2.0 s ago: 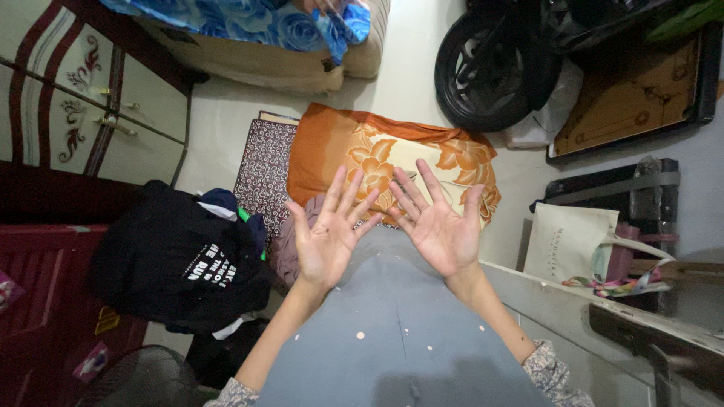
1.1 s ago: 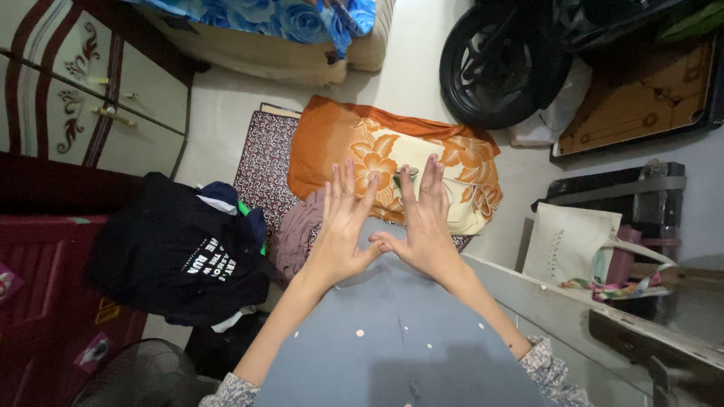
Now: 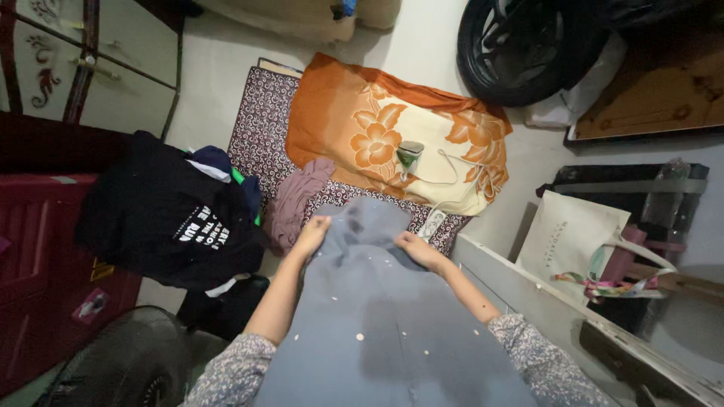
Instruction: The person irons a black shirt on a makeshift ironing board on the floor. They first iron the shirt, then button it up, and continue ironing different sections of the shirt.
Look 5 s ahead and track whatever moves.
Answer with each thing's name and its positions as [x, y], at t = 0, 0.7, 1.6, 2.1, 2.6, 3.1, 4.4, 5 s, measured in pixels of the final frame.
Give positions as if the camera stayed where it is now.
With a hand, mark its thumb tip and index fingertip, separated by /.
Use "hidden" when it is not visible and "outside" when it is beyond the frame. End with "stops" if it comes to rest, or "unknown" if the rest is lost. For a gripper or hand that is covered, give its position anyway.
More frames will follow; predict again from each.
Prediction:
green and white iron: [408, 157] [408, 157] [428, 157] [421, 150] [439, 133] [416, 133] [472, 176] [430, 166]
left hand: [331, 215]/[332, 219] [386, 279]/[377, 289] [388, 184]/[396, 185] [382, 179]/[362, 141] [383, 183]/[360, 146] [384, 179]/[359, 143] [371, 166]/[367, 144] [374, 161]/[373, 142]
right hand: [391, 241]/[391, 244] [351, 239]/[353, 233] [420, 172]/[437, 170] [424, 160]/[430, 149] [440, 134]/[447, 124] [411, 141]/[413, 129] [476, 164]/[485, 160] [427, 161]/[432, 153]

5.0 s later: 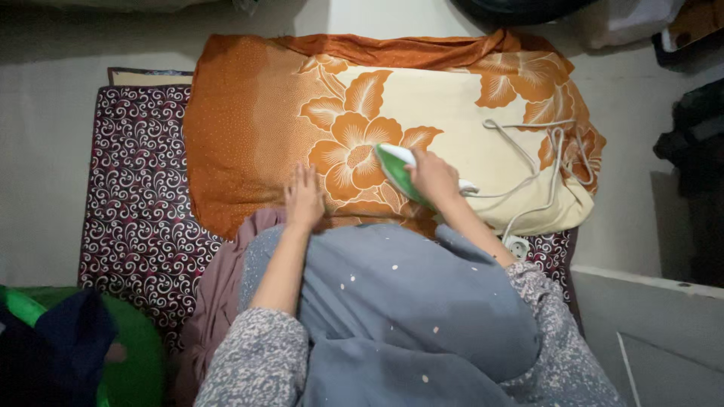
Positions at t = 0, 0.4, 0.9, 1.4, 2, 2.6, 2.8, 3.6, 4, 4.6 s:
green and white iron: [414, 175] [418, 167] [424, 163] [487, 153] [503, 151] [471, 149] stops
left hand: [321, 194]/[310, 165] [385, 199]/[357, 156] [376, 207]/[357, 165] [344, 222]/[335, 186] [340, 220]/[331, 191] [192, 230]/[175, 204] [61, 277]/[8, 253] outside outside outside
right hand: [409, 167]/[411, 153] [432, 172]/[429, 141] [424, 150]/[437, 142] [488, 136]/[499, 134] [492, 171]/[527, 156] [357, 110]/[358, 99] [230, 152]/[207, 143] [63, 373]/[18, 368] [101, 393]/outside outside

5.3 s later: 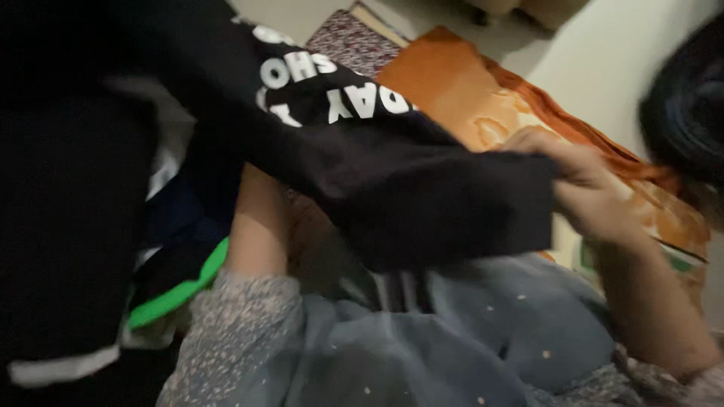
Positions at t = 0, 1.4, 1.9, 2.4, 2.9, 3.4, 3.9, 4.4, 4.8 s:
black shirt with white lettering: [328, 136] [480, 163] [496, 153] [472, 170] [491, 156] [515, 159] [470, 178] [479, 180] [483, 201]
left hand: [345, 119]/[306, 53] [440, 202]/[437, 214] [434, 119]/[443, 126] [390, 163]/[403, 172] [432, 138]/[433, 138] [403, 113]/[401, 105] [395, 204]/[388, 206] [380, 196]/[386, 196] [387, 192]/[397, 197]
right hand: [525, 185]/[513, 175] [508, 205]/[507, 217] [549, 225]/[540, 219] [527, 226]/[516, 229] [578, 170]/[565, 167] [629, 225]/[618, 212] [544, 240]/[565, 236] [624, 261]/[630, 256] [638, 308]/[632, 305]

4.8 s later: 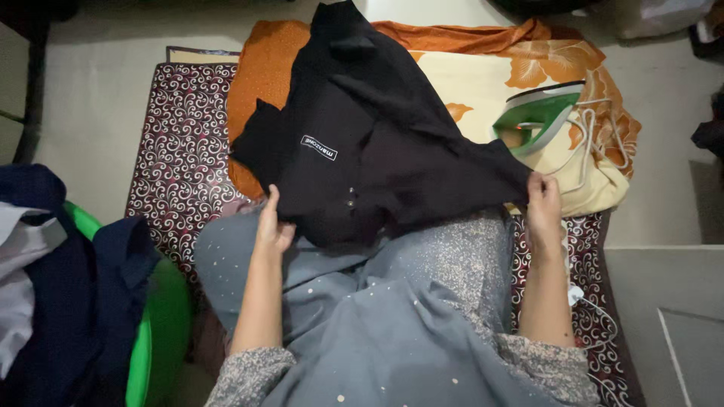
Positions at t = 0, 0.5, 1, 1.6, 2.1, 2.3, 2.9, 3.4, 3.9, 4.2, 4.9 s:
black shirt with white lettering: [368, 141] [361, 189] [350, 180] [357, 164] [359, 165] [360, 163] [357, 166] [357, 173] stops
left hand: [271, 187]/[289, 183] [266, 253]/[266, 264] [360, 208]/[356, 186] [349, 186]/[344, 183] [349, 183]/[354, 181] [350, 189]/[349, 187] [363, 259]/[348, 246] [356, 216]/[343, 199] [357, 208]/[353, 199] [358, 204]/[352, 196] [357, 200]/[357, 199]
right hand: [534, 172]/[530, 170] [548, 225]/[568, 205] [359, 155]/[354, 142] [401, 134]/[408, 114] [353, 181]/[360, 178] [375, 174]/[378, 174] [380, 178]/[384, 175] [362, 210]/[369, 206] [370, 203]/[372, 199] stops

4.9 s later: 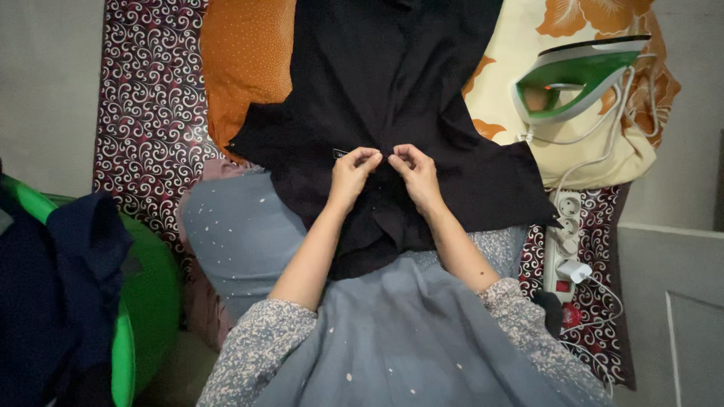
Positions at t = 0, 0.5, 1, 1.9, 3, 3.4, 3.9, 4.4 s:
left hand: [380, 156]/[380, 154] [378, 157]/[381, 160] [381, 158]/[381, 160] [378, 157]/[374, 164] [383, 158]/[363, 140] [362, 144]/[364, 136] [359, 165]/[353, 158] [373, 158]/[371, 157]

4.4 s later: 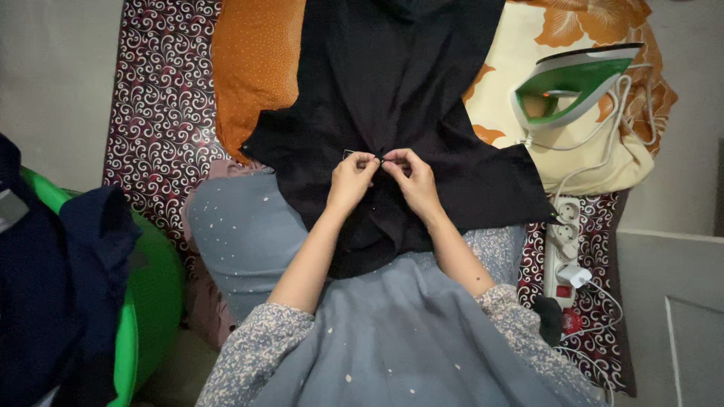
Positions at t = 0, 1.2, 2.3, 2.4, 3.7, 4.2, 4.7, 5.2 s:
left hand: [377, 160]/[374, 160] [379, 160]/[379, 158] [384, 162]/[383, 160] [384, 160]/[386, 158] [390, 133]/[386, 132] [390, 134]/[393, 136] [393, 137]/[393, 139] [392, 153]/[390, 145]
right hand: [387, 165]/[388, 159] [391, 162]/[393, 160] [394, 160]/[398, 162] [393, 159]/[398, 161] [404, 135]/[408, 132] [404, 136]/[403, 135] [406, 139]/[405, 137] [404, 142]/[404, 145]

